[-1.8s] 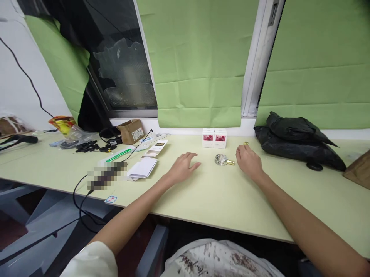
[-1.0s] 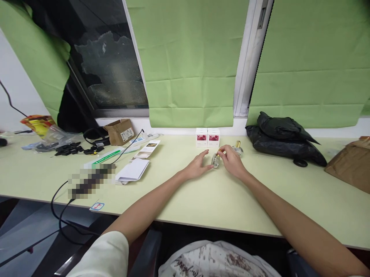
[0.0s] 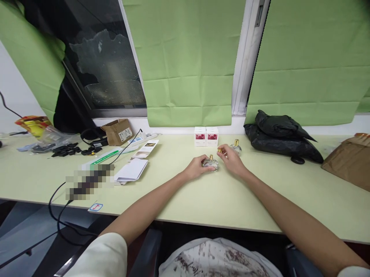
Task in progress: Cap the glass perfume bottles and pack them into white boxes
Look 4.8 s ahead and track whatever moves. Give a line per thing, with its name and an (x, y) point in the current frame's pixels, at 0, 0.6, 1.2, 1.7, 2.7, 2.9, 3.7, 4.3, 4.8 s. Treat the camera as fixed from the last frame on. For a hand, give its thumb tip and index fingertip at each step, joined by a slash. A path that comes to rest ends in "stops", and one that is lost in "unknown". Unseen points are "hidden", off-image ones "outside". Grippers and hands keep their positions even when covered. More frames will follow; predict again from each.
round glass perfume bottle: (212, 164) (210, 163) (211, 163) (208, 162) (214, 155) (238, 141) (254, 152) stops
gold bottle cap: (220, 152) (219, 156) (218, 159) stops
small gold spray nozzle: (211, 157) (217, 156) (222, 155) (222, 160) stops
left hand: (216, 169)/(210, 164) (216, 168)/(211, 164) (216, 168)/(210, 163) (213, 168)/(209, 161) (195, 155)/(193, 156) stops
right hand: (219, 152)/(218, 150) (213, 155)/(211, 152) (223, 153)/(220, 153) (226, 160)/(220, 158) (220, 147)/(220, 149) (243, 136)/(244, 138) (259, 145)/(260, 146) stops

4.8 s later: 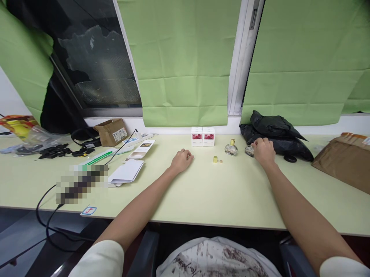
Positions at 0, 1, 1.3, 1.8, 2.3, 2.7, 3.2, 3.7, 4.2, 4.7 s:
gold bottle cap: (215, 159) (215, 159) (215, 159) (215, 159) (215, 159) (217, 158) (247, 153) (245, 156) (247, 155) hidden
small gold spray nozzle: (221, 161) (221, 160) hidden hidden hidden hidden (253, 156) stops
right hand: (253, 144)/(254, 145) (224, 161)/(222, 160) (244, 161)/(241, 160) (251, 157)/(249, 154) unknown

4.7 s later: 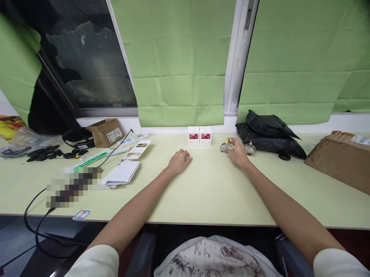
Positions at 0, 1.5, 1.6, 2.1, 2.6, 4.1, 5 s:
round glass perfume bottle: (226, 148) (202, 162) (202, 162) (199, 159) (199, 158) (234, 145) (236, 144)
gold bottle cap: (228, 141) (217, 152) (218, 152) (217, 156) hidden (218, 156) (223, 152)
left hand: (191, 158)/(190, 158) (207, 167)/(204, 161) (207, 167)/(204, 161) (203, 163)/(197, 157) (201, 161)/(196, 156) stops
right hand: (226, 148)/(230, 138) (216, 155)/(215, 153) (217, 154)/(216, 153) (219, 154)/(217, 150) (205, 160)/(198, 154) (241, 147)/(232, 141) (224, 153)/(221, 154)

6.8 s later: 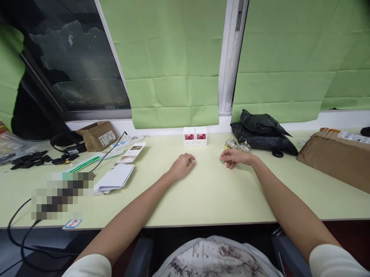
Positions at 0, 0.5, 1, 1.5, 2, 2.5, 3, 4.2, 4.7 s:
small gold spray nozzle: (225, 162) (225, 160) (225, 157) (226, 153) (228, 153) (226, 153) hidden hidden hidden
white box with red flower print: (201, 136) (201, 136) (201, 136) (201, 136) (201, 136) (201, 136) (201, 136) (201, 138) (198, 148)
left hand: (195, 163)/(195, 161) (195, 163)/(195, 162) (196, 163)/(195, 163) (195, 163)/(195, 163) (195, 163)/(195, 163) (194, 162)/(194, 162) (184, 153)/(184, 153) (185, 153)/(185, 153) (190, 156)/(186, 149)
right hand: (220, 161)/(223, 160) (226, 163)/(225, 159) (223, 156)/(225, 154) (224, 148)/(227, 149) (226, 148)/(228, 150) (224, 150)/(225, 152) (212, 153)/(211, 147) (200, 144)/(207, 137) (202, 151)/(200, 145)

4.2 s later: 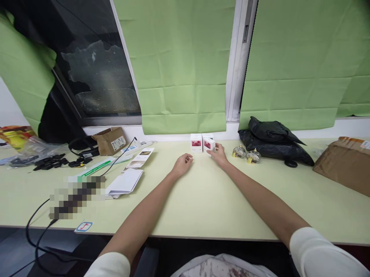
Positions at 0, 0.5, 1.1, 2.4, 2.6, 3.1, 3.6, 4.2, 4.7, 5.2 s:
white box with red flower print: (209, 145) (206, 155) (204, 163) (201, 160) (200, 160) (200, 160) (203, 163) (203, 164) (195, 162) (193, 153)
left hand: (192, 159)/(192, 159) (198, 163)/(194, 155) (202, 171)/(207, 154) (204, 162)/(201, 157) (204, 164)/(200, 157) (203, 164)/(199, 157) (205, 169)/(202, 159) (209, 175)/(205, 159) (200, 168)/(195, 158) (185, 144)/(197, 149)
right hand: (208, 150)/(215, 144) (210, 157)/(208, 152) (211, 158)/(210, 160) (217, 161)/(209, 152) (216, 163)/(204, 153) (212, 159)/(207, 164) (214, 157)/(212, 167) (208, 165)/(213, 166) (228, 164)/(228, 164) (216, 156)/(215, 159)

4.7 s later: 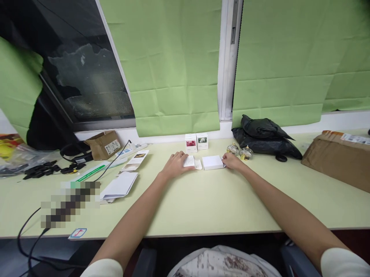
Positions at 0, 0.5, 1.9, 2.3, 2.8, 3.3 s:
white box with red flower print: (188, 162) (186, 153) (188, 154) (193, 157) (195, 156) (199, 155)
left hand: (194, 168)/(190, 158) (179, 145)/(190, 149) (185, 147)/(189, 147) (191, 150)/(193, 148) (193, 153)/(195, 152) (196, 157)/(194, 156)
right hand: (222, 162)/(222, 162) (209, 155)/(209, 158) (200, 161)/(197, 164) (203, 158)/(206, 157) (203, 158)/(205, 160) (204, 156)/(207, 157)

